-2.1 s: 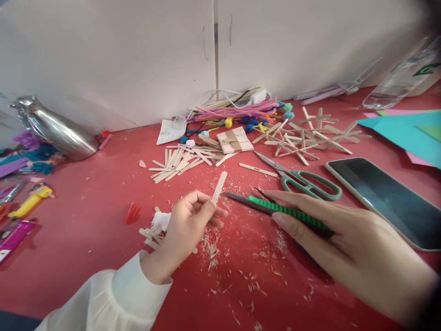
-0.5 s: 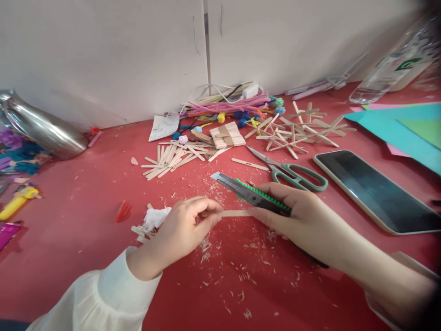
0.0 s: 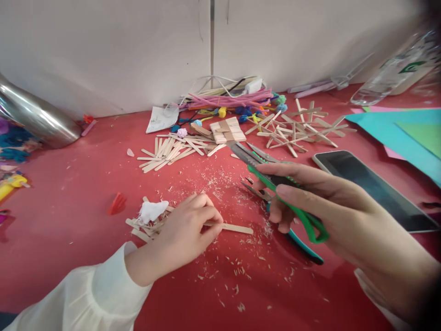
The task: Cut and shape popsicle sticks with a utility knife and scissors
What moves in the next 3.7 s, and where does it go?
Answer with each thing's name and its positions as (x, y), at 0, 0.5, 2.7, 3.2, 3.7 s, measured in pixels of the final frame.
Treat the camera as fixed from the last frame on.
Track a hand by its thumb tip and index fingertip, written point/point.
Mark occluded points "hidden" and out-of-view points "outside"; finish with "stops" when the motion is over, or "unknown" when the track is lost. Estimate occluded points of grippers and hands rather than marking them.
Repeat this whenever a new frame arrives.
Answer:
wooden popsicle stick: (232, 228) (230, 245) (223, 232) (229, 233) (230, 232)
green utility knife: (284, 196) (278, 196) (323, 223) (315, 217) (308, 211)
left hand: (220, 222)/(215, 231) (218, 226)/(221, 230) (211, 295)/(229, 230) (210, 328)/(240, 246) (212, 324)/(239, 242)
right hand: (280, 186)/(260, 169) (306, 270)/(267, 162) (275, 222)/(267, 225) unknown

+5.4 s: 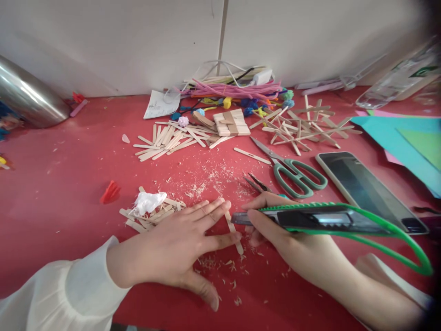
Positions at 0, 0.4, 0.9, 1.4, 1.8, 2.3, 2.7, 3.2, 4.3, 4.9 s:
wooden popsicle stick: (233, 229) (232, 226) (233, 230) (232, 225) (226, 216) (235, 181) (238, 163) (255, 177) (242, 155) (236, 169)
teal-handled pliers: (281, 200) (281, 200) (281, 200) (281, 200) (281, 200) (281, 200) (281, 200) (281, 200) (296, 208) (301, 221)
left hand: (218, 319)/(243, 237) (219, 312)/(237, 234) (220, 305)/(242, 236) (222, 285)/(237, 234) (237, 226)/(212, 209) (229, 187)/(222, 197) (239, 171)/(232, 178) (242, 185)/(237, 190) (238, 161)/(235, 171) (231, 175)/(235, 182)
right hand: (249, 213)/(251, 225) (255, 258)/(245, 263) (252, 222)/(243, 223) (262, 210)/(250, 196) (268, 206)/(240, 189) (271, 186)/(262, 169) (258, 210)/(238, 197) (257, 176)/(250, 186) (292, 209)/(289, 197) (289, 237)/(283, 215)

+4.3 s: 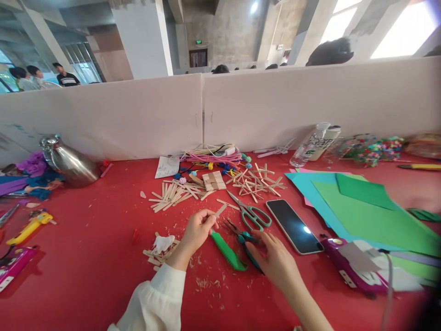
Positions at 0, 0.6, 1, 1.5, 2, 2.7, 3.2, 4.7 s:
teal-handled pliers: (247, 241) (248, 248) (246, 262) (247, 246) (240, 248) stops
gray-green scissors: (248, 212) (248, 212) (248, 212) (248, 212) (248, 214) (253, 284) (247, 276) (242, 289)
right hand: (248, 242)/(250, 234) (249, 260)/(249, 247) (251, 271)/(239, 258) (248, 264)/(246, 244) (249, 215)/(251, 208) (259, 297)/(237, 275) (250, 276)/(235, 273) (227, 286)/(231, 270)

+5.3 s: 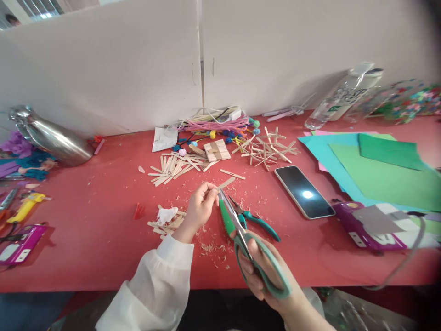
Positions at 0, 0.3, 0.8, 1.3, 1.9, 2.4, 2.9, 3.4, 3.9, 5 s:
gray-green scissors: (248, 245) (257, 241) (250, 245) (250, 245) (244, 247) (236, 254) (250, 245) (244, 243) stops
right hand: (247, 239)/(233, 239) (260, 238)/(244, 234) (254, 238)/(232, 240) (258, 233)/(237, 241) (257, 238)/(231, 247) (225, 253)/(225, 239) (262, 240)/(237, 243) (254, 244)/(232, 242) (251, 242)/(231, 241) (252, 239)/(230, 239)

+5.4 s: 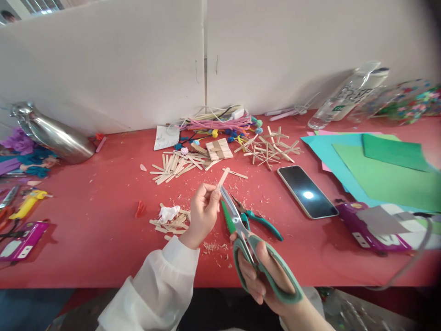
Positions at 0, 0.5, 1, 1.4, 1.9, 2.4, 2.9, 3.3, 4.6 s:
gray-green scissors: (249, 243) (245, 247) (239, 241) (248, 241) (248, 242) (244, 243) (258, 251) (254, 247) (247, 249)
right hand: (258, 240)/(235, 242) (236, 247)/(233, 235) (247, 237)/(225, 237) (259, 236)/(235, 242) (259, 239)/(232, 242) (252, 244)/(228, 239) (266, 250)/(241, 246) (263, 241)/(234, 241) (231, 249)/(232, 235)

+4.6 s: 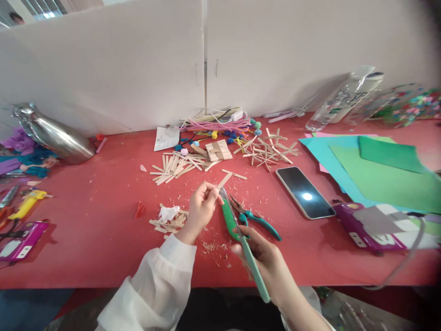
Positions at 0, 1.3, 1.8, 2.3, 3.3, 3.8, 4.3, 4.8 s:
gray-green scissors: (246, 248) (249, 240) (251, 240) (249, 242) (244, 246) (242, 242) (246, 246) (248, 248)
right hand: (230, 248)/(231, 235) (263, 228)/(230, 239) (263, 228)/(236, 240) (261, 229)/(232, 238) (251, 239)/(228, 245) (248, 237)/(225, 242) (239, 243)/(231, 243) (229, 244)/(235, 238)

